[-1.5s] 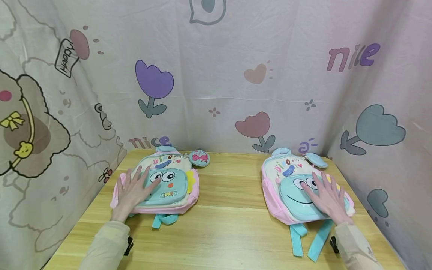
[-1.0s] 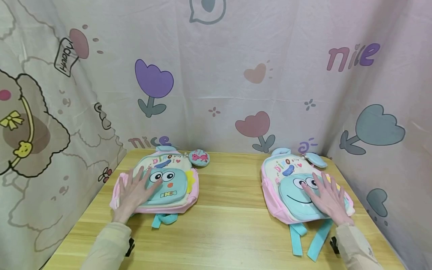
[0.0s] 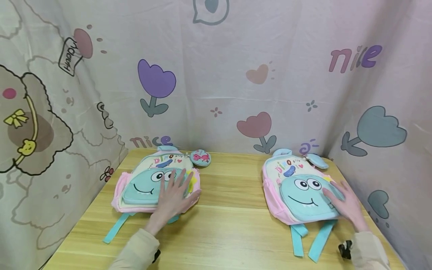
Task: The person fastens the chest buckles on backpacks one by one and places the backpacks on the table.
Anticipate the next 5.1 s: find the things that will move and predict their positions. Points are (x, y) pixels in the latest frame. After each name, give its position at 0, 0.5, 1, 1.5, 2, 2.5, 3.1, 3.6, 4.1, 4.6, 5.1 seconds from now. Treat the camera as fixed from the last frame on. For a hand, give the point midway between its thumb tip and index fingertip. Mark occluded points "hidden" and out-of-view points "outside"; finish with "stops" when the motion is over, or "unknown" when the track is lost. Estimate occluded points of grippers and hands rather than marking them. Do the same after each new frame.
pink and teal dinosaur backpack: (305, 190) (305, 190) (304, 189) (298, 188) (291, 187) (277, 188) (268, 188) (266, 187) (267, 185) (266, 182) (267, 179)
left hand: (191, 184) (222, 192) (250, 199) unknown
right hand: (328, 187) (337, 189) (338, 192) (332, 193) (324, 192) (310, 192) (300, 192) (300, 188) (299, 181) (297, 172) (294, 162)

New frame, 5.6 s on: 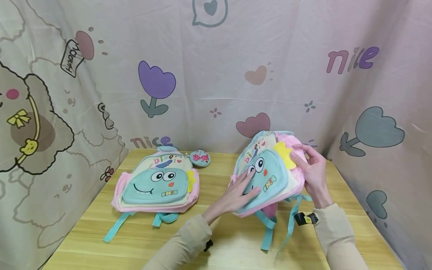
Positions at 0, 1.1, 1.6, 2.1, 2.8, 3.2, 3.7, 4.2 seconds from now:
pink and teal dinosaur backpack: (268, 174) (259, 174) (249, 174) (240, 174) (230, 174) (225, 175) (227, 178) (238, 180)
left hand: (254, 180) (247, 157) (238, 150) (230, 145) (218, 143) (208, 145) (202, 150) (207, 159)
right hand: (290, 150) (263, 139) (253, 143) (240, 151) (228, 169) (231, 182) (241, 191) (255, 193)

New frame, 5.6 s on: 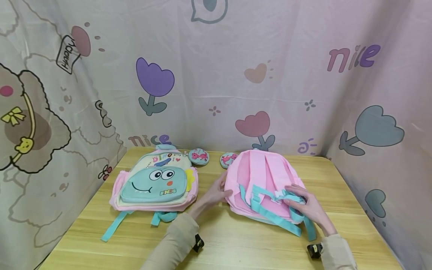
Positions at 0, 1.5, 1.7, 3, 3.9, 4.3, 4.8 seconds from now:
left hand: (226, 181) (261, 194) (260, 191) (254, 195) (257, 197) stops
right hand: (283, 198) (277, 196) (277, 196) (274, 200) stops

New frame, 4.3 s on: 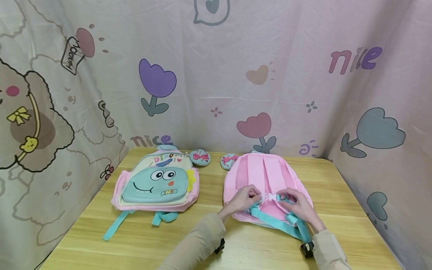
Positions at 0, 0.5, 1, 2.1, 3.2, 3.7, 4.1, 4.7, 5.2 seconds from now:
pink and teal dinosaur backpack: (267, 189) (267, 189) (267, 189) (277, 191) stops
left hand: (258, 199) (260, 200) (262, 201) (276, 203) (236, 198) (189, 190) (163, 183) (143, 187) (140, 188)
right hand: (275, 202) (275, 202) (275, 202) (286, 204) (267, 181) (231, 184) (208, 188) (190, 192) (186, 193)

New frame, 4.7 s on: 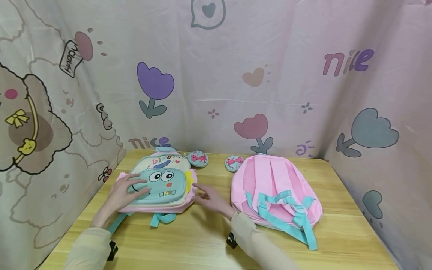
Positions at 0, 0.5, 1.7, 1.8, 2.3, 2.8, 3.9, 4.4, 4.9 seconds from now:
pink and teal dinosaur backpack: (157, 184) (157, 184) (175, 186) (175, 186) (176, 184) (178, 181) (187, 176) (191, 171) (193, 167)
left hand: (141, 188) (139, 189) (155, 190) (155, 190) (154, 189) (156, 188) (175, 176) (183, 164) (181, 153)
right hand: (188, 193) (184, 193) (198, 192) (198, 192) (197, 187) (199, 180) (205, 163) (205, 148) (195, 135)

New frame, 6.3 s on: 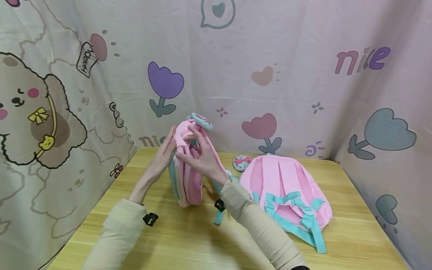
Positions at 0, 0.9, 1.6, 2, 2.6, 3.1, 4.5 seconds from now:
pink and teal dinosaur backpack: (189, 163) (179, 163) (173, 164) (172, 165) (175, 169) (183, 176) (192, 184)
left hand: (170, 132) (162, 135) (153, 142) (145, 145) (140, 155) (144, 167) (191, 182)
right hand: (178, 140) (174, 153) (183, 167) (192, 173) (202, 181) (210, 181) (206, 191)

